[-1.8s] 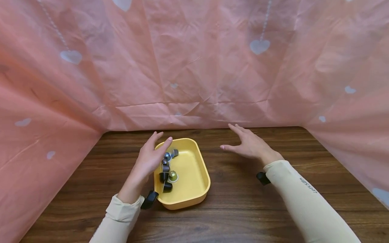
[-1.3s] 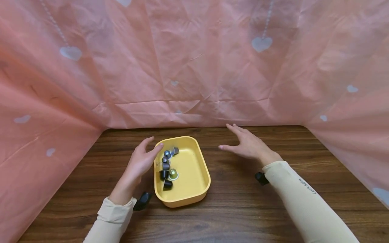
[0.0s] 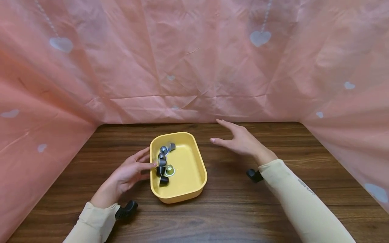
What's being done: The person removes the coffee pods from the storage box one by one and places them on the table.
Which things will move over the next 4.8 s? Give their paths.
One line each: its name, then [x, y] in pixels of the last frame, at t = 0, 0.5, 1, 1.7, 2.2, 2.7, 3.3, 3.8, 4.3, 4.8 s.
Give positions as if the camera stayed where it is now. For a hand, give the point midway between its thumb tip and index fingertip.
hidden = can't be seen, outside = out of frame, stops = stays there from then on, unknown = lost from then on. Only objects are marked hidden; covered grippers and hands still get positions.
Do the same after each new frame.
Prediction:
yellow storage box: [179, 167] [178, 166] [178, 167] [179, 166] [179, 165] [182, 162] stops
right hand: [217, 129] [206, 130] [201, 133] [198, 136] [194, 137] [193, 139] [184, 137] [176, 137] [172, 139] [168, 139]

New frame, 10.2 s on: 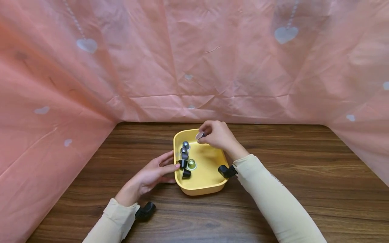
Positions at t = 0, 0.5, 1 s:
dark gray coffee pod: [201, 136] [214, 134] [225, 133]
right hand: [202, 137] [214, 134] [226, 135]

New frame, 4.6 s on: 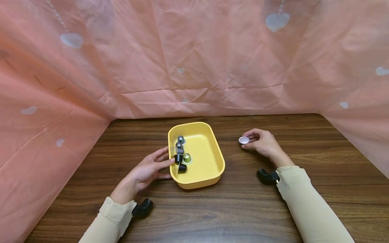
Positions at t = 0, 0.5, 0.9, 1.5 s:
right hand: [245, 142] [245, 142] [244, 140] [248, 131]

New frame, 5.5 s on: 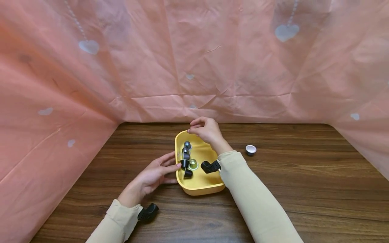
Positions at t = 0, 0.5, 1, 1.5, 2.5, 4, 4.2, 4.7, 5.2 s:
right hand: [192, 128] [190, 136] [189, 141] [188, 143] [189, 143] [190, 143] [191, 142] [192, 142] [195, 139]

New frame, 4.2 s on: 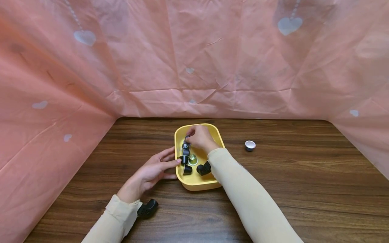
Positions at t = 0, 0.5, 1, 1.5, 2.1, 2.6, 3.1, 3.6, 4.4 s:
right hand: [190, 138] [192, 137] [195, 135] [199, 134] [197, 139] stops

